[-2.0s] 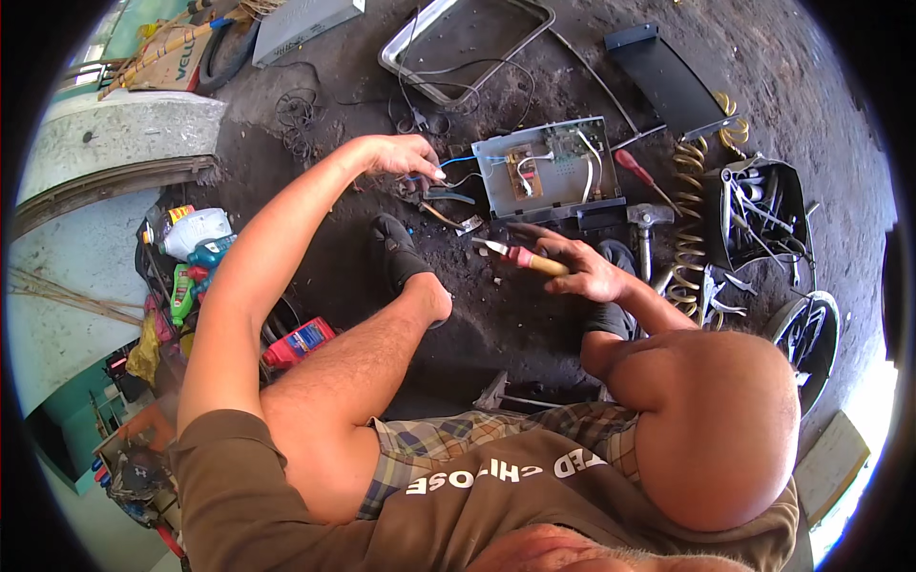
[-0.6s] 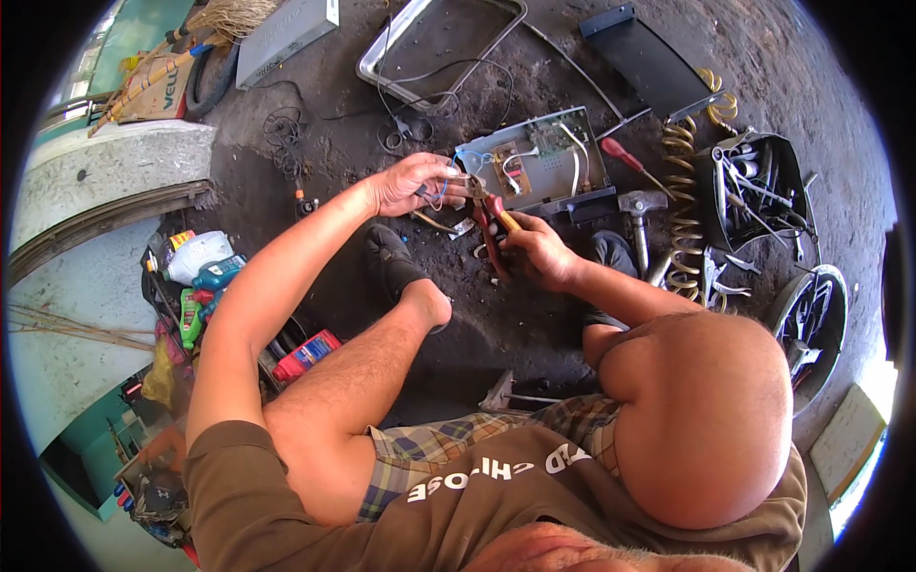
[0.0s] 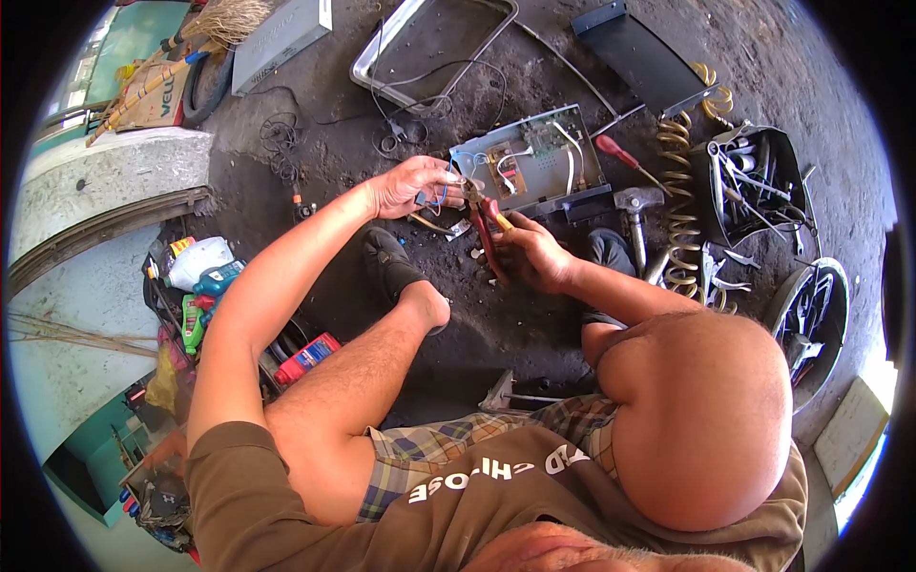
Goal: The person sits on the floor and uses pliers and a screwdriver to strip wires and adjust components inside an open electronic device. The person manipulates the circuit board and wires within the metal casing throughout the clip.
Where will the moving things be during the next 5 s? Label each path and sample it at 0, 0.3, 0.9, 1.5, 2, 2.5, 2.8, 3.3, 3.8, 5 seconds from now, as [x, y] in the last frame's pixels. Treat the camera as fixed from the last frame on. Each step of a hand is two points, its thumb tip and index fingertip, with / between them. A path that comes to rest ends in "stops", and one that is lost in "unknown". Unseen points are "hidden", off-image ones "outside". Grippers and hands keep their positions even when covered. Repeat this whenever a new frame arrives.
red and yellow cutting pliers: [485, 216] [486, 220] [493, 232] [493, 267] [512, 281] [494, 261] [485, 248] [487, 249] stops
blue wire: [434, 190] [434, 197] [446, 164] [435, 166] [434, 167] [438, 174] [443, 182] [445, 181] [447, 183] [444, 175]
brown wire: hidden hidden hidden [438, 184] [426, 187] [426, 194] [440, 211] [450, 220] [456, 223] hidden
left hand: [454, 175]/[470, 181] [457, 179]/[472, 185] [453, 188]/[464, 194] [405, 194]/[418, 182] [398, 197]/[403, 190] [412, 183]/[415, 197] [432, 204]/[433, 206] [448, 213]/[448, 223] [449, 225]/[444, 231] [442, 223]/[447, 226]
right hand: [496, 233]/[484, 223] [488, 234]/[488, 254] [490, 254]/[492, 259] [505, 289]/[507, 281] [521, 295]/[529, 286] [503, 280]/[502, 271] [498, 273]/[486, 260] [504, 276]/[489, 260] [501, 273]/[485, 255] [503, 273]/[496, 274]

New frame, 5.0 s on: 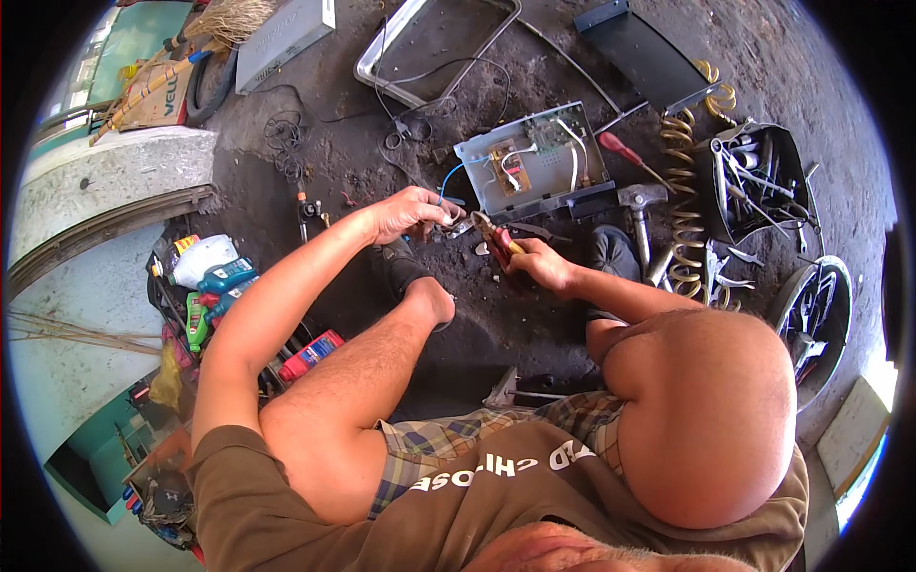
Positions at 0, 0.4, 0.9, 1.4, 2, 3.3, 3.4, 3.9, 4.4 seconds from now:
red and yellow cutting pliers: [498, 240] [507, 228] [491, 190] [494, 187] [495, 187] [485, 221] [485, 221] [486, 212] [493, 185]
blue wire: [451, 172] [444, 149] [449, 142] [445, 146] [430, 142] [439, 134] [439, 134] [437, 137] [437, 142]
left hand: [449, 219]/[454, 222] [425, 154]/[422, 181] [427, 137]/[422, 164] [423, 141]/[417, 168] [407, 131]/[417, 160] [393, 122]/[423, 141] [391, 122]/[423, 139] [386, 119]/[418, 138] [384, 118]/[415, 139]
right hand: [509, 269]/[502, 269] [514, 250]/[509, 247] [490, 198]/[483, 206] [492, 194]/[487, 201] [491, 194]/[483, 201] [492, 239]/[485, 246] [490, 240]/[484, 246] [490, 230]/[482, 233] [491, 201]/[481, 208]

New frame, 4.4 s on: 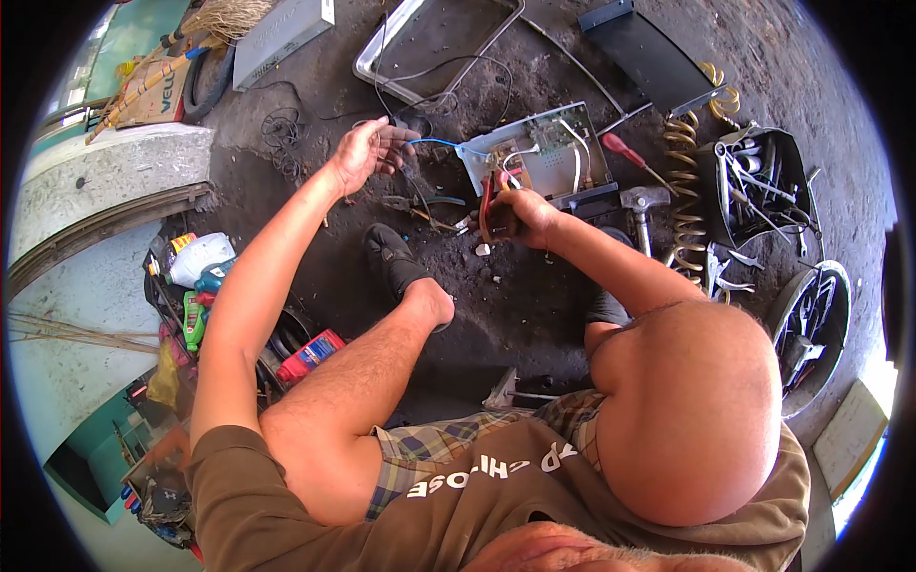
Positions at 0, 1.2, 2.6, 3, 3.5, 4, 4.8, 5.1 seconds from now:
red and yellow cutting pliers: [494, 186] [511, 264] [522, 265] [521, 270] [541, 271] stops
red-handled screwdriver: [625, 152] [625, 152] [625, 152] [625, 152] [621, 152] [630, 169] [575, 203] [580, 194]
open metal electronic device with circuit boards: [537, 159] [537, 159] [537, 159] [537, 159] [532, 163] [535, 166] [528, 174] [513, 179]
blue wire: [438, 142] [364, 122] hidden [318, 174] hidden hidden hidden hidden
left hand: [385, 117]/[415, 138] [348, 158]/[355, 158] [354, 190]/[355, 176] [445, 172]/[444, 162] [461, 165]/[462, 150] [485, 156]/[487, 122] [485, 155]/[487, 138] [485, 162]/[498, 124]
right hand: [492, 202]/[482, 208] [527, 287]/[524, 278] [536, 285]/[538, 271] [528, 292]/[541, 280] [617, 185]/[622, 176] [612, 168]/[622, 174] [558, 206]/[559, 226] [563, 206]/[569, 228]

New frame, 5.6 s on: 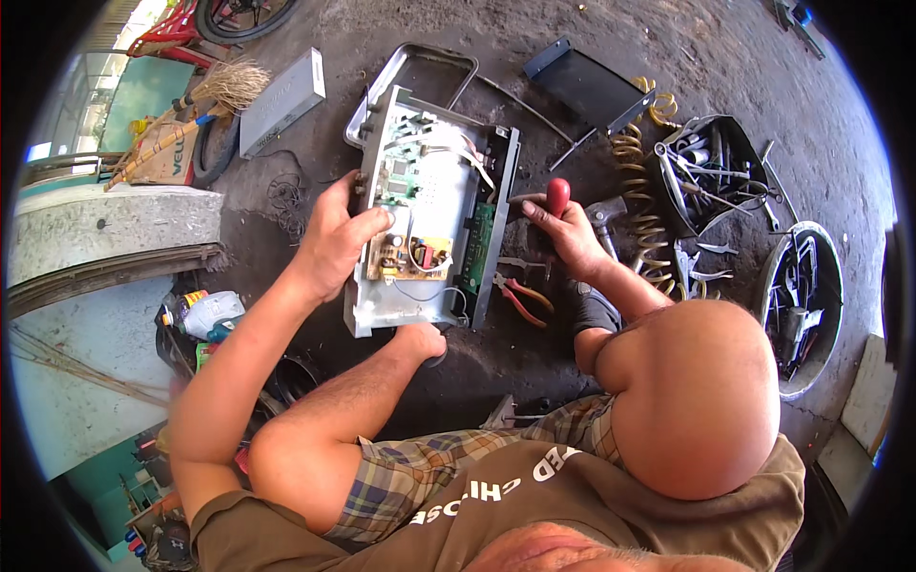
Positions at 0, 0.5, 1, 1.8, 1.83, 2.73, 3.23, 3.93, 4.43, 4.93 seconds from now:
red-handled screwdriver: [558, 199] [589, 168] [581, 184] [562, 195] [558, 195] [565, 186] [569, 195] [566, 204] [565, 200] [561, 211]
open metal electronic device with circuit boards: [432, 212] [436, 221] [449, 202] [462, 194] [463, 192] [468, 196] [494, 177] [502, 188] [483, 193] [486, 205]
left hand: [387, 216]/[397, 186] [361, 234]/[374, 196] [407, 220]/[396, 173] [449, 209]/[418, 164] [448, 207]/[419, 165] [412, 220]/[413, 207] [449, 241]/[419, 177] [444, 243]/[426, 177] [446, 241]/[423, 185] [453, 262]/[425, 182]
right hand: [524, 207]/[512, 205] [540, 180]/[554, 157] [547, 190]/[537, 182] [521, 203]/[521, 198] [518, 205]/[521, 203] [525, 208]/[542, 181] [526, 213]/[539, 201] [523, 216]/[534, 197] [526, 221]/[544, 194] [527, 231]/[535, 191]

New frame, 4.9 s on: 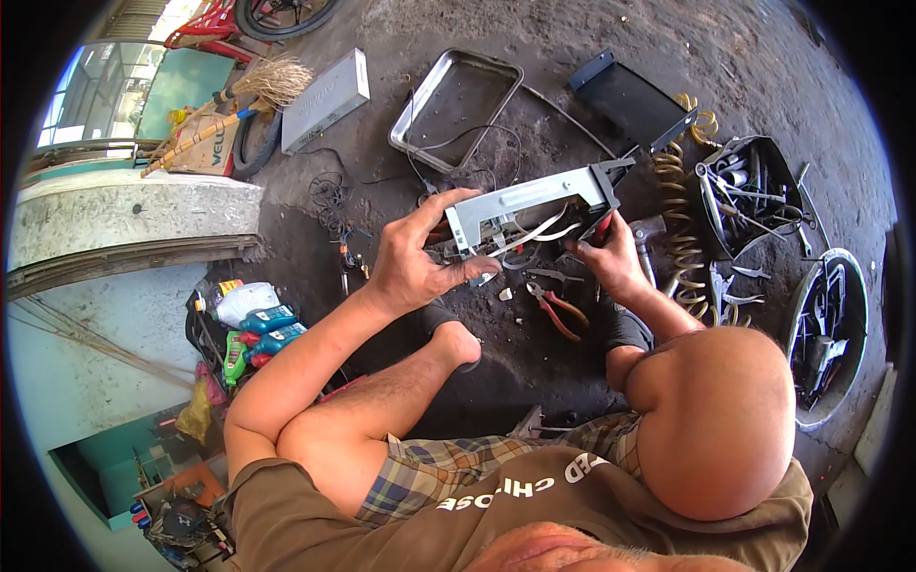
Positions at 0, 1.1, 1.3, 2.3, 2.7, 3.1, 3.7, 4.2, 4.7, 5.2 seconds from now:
red-handled screwdriver: [603, 227] [591, 225] [589, 225] [503, 184] [493, 184] [492, 182] [483, 178] [476, 188] [470, 198] [471, 188]
open metal electronic device with circuit boards: [530, 217] [502, 258] [497, 252] [482, 259] [477, 255] [477, 253] [457, 238] [461, 257] [452, 251] [428, 245]
left hand: [496, 274]/[472, 192] [403, 179]/[447, 183] [440, 225]/[451, 197] [431, 266]/[438, 203] [435, 271]/[431, 201] [435, 268]/[427, 198] [438, 263]/[412, 194] [433, 276]/[419, 206] [431, 264]/[415, 209] [411, 261]/[389, 190]
right hand: [569, 246]/[578, 207] [562, 241]/[559, 235] [561, 241]/[559, 232] [495, 194]/[493, 163] [491, 203]/[483, 167] [487, 199]/[483, 163] [494, 195]/[490, 173] [506, 207]/[493, 191] [485, 222]/[482, 204] [476, 206]/[457, 183]

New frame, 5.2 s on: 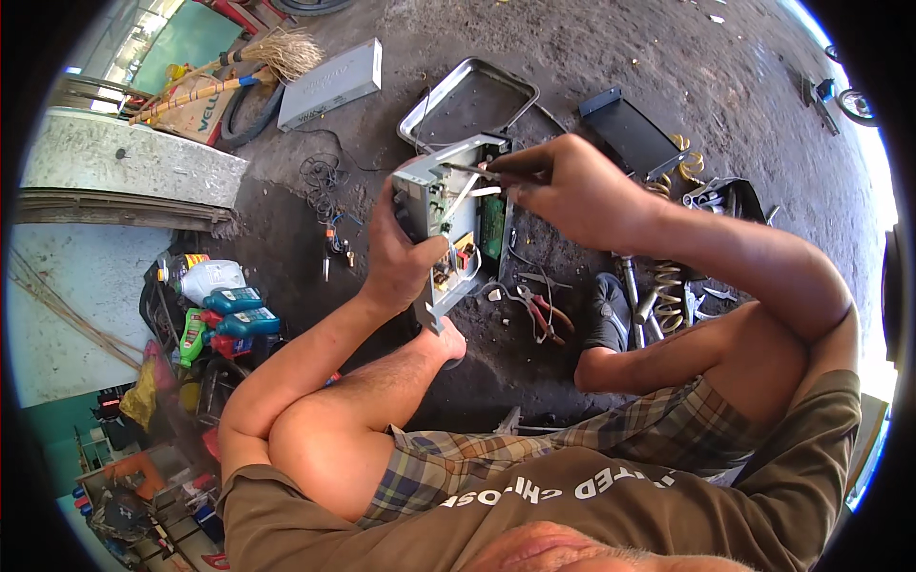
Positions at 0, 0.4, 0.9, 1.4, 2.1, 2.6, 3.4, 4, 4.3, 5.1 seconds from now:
red-handled screwdriver: [512, 176] [492, 184] [507, 159] [507, 128] [458, 115] [466, 100] [471, 97] [475, 98] [487, 106] [493, 106]
open metal electronic device with circuit boards: [455, 226] [453, 245] [494, 258] [504, 255] [523, 272] stops
left hand: [436, 239]/[424, 166] [433, 244]/[425, 181] [446, 244]/[451, 198] [452, 237]/[461, 193] [442, 188]/[480, 185] [429, 179]/[480, 185] stops
right hand: [518, 192]/[497, 170] [535, 210]/[492, 180] [505, 171]/[495, 141] [491, 137]/[479, 95] [468, 158]/[456, 108] [477, 162]/[468, 132] [477, 159]/[468, 122] [477, 158]/[471, 127] [483, 164]/[475, 134] [485, 161]/[483, 133]

